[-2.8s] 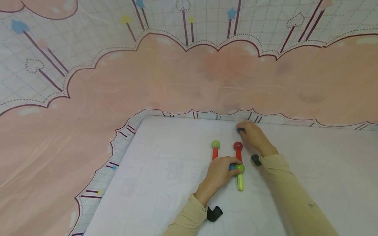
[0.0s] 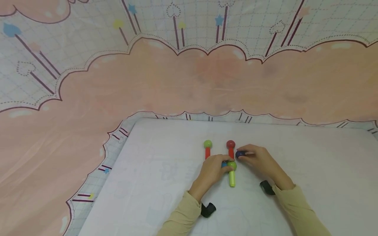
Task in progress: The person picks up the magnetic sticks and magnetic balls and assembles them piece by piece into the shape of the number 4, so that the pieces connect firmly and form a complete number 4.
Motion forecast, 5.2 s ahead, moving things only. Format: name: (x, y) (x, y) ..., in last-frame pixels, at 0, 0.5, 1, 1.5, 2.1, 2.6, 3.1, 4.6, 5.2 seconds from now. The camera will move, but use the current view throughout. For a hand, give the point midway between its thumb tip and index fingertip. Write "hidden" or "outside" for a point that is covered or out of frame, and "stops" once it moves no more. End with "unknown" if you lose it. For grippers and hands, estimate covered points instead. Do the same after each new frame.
dark blue magnetic ball: (240, 155) (242, 160) (242, 167) (242, 172) (240, 178) (239, 183) (237, 185) (233, 186) (234, 185)
right hand: (235, 156) (236, 162) (236, 168) (235, 174) (234, 180) (232, 183) (231, 186) stops

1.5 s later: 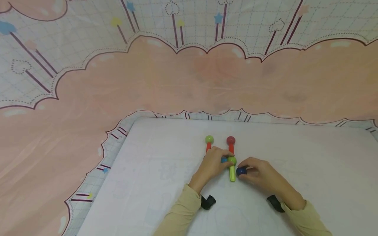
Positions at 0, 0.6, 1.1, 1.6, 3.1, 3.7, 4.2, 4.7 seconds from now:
dark blue magnetic ball: (241, 171) (240, 177) (238, 181) (236, 184) (233, 185) (233, 184) (232, 186) (233, 190)
right hand: (235, 173) (233, 179) (232, 182) (230, 185) (227, 185) (228, 185) (227, 184) (229, 178)

